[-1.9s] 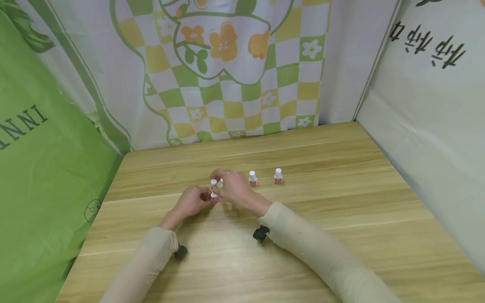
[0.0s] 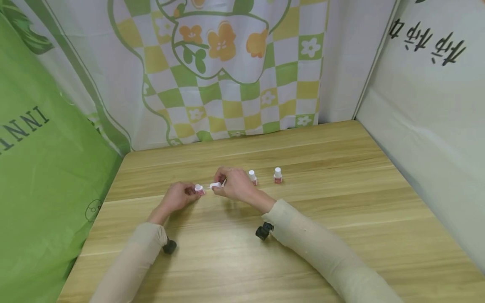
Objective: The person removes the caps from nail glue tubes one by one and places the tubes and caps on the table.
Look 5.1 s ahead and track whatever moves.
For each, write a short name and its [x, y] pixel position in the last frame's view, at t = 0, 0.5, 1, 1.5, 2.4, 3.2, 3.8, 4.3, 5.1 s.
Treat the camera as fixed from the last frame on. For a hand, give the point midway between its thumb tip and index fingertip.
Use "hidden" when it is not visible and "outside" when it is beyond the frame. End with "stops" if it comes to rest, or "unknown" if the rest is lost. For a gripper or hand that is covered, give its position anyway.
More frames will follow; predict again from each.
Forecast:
nail glue bottle with pink label: [199, 190] [197, 189] [193, 187] [190, 185] stops
small white cap: [216, 185] [217, 186] [216, 190] [216, 194] [216, 204] [218, 209] stops
left hand: [202, 194] [200, 193] [197, 191] [193, 190] [192, 188] [191, 188] [191, 188] [189, 190] [195, 196]
right hand: [218, 185] [218, 186] [218, 190] [218, 195] [220, 204] [223, 209] [224, 210] [225, 205] [230, 199]

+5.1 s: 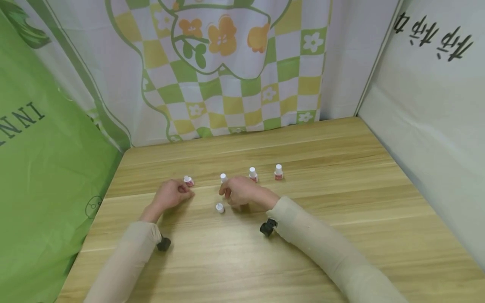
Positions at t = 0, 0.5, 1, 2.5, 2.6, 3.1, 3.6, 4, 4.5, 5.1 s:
left hand: [195, 193] [199, 193] [204, 195] [216, 193] [217, 192] [221, 190] [223, 188] stops
right hand: [230, 196] [229, 194] [230, 190] [231, 184] [231, 184] [233, 180] [232, 178] stops

